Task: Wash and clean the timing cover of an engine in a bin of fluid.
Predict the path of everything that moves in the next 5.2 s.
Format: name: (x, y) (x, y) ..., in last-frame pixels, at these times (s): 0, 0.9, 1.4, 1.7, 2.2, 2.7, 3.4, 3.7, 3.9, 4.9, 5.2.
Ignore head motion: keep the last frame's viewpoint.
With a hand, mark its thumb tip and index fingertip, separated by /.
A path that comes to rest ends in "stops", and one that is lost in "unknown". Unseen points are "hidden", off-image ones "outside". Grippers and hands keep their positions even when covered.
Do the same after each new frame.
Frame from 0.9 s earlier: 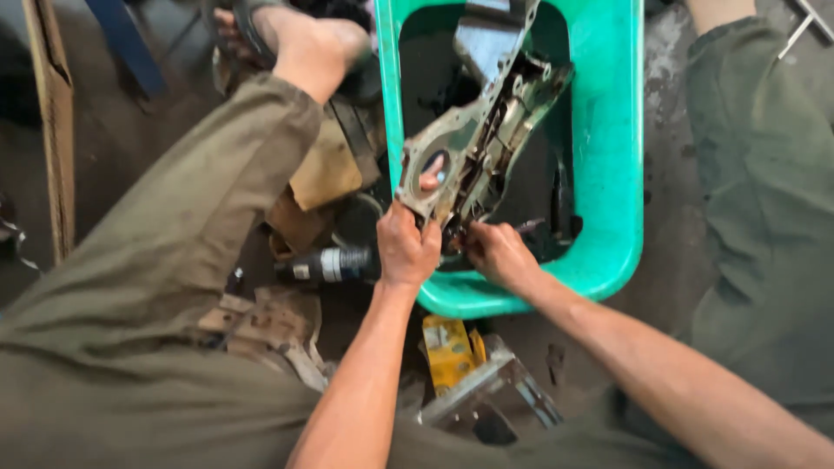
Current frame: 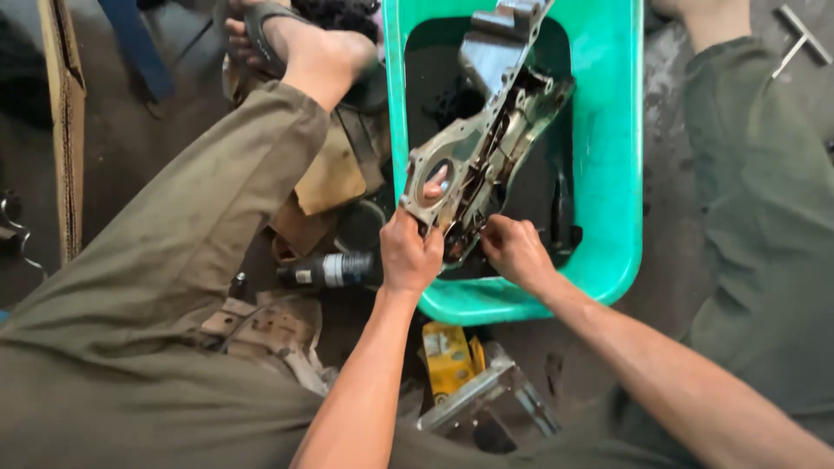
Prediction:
right hand: (483, 237)/(488, 235) (483, 243)/(487, 242) (482, 244)/(485, 243) (482, 252)/(480, 245) (468, 262)/(472, 273) (461, 260)/(462, 265) (456, 259)/(456, 265) (455, 257)/(453, 263) (466, 262)/(462, 265) (470, 262)/(471, 269) (475, 254)/(478, 257)

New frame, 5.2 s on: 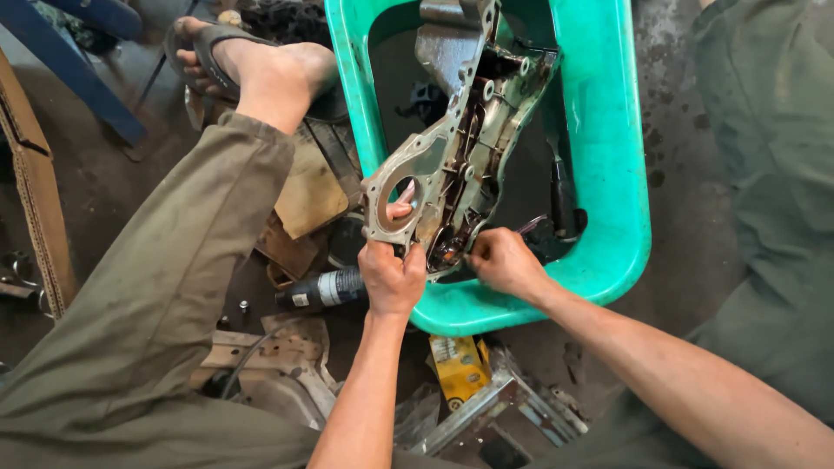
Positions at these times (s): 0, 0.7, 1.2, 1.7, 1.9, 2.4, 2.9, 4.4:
small metal scraper: (465, 259) (451, 272) (448, 264) (450, 263) (446, 263) (449, 264) (455, 259) (536, 208)
left hand: (412, 242)/(404, 212) (413, 239)/(404, 207) (411, 240)/(400, 208) (409, 241)/(400, 210) (408, 238)/(398, 205) (409, 237)/(397, 204) (407, 240)/(394, 207) (398, 225)/(375, 188)
right hand: (474, 258)/(478, 259) (467, 269)/(465, 275) (455, 269)/(453, 276) (456, 268)/(456, 274) (451, 263)/(447, 276) (463, 264)/(458, 267) (466, 255)/(464, 260) (543, 209)/(543, 208)

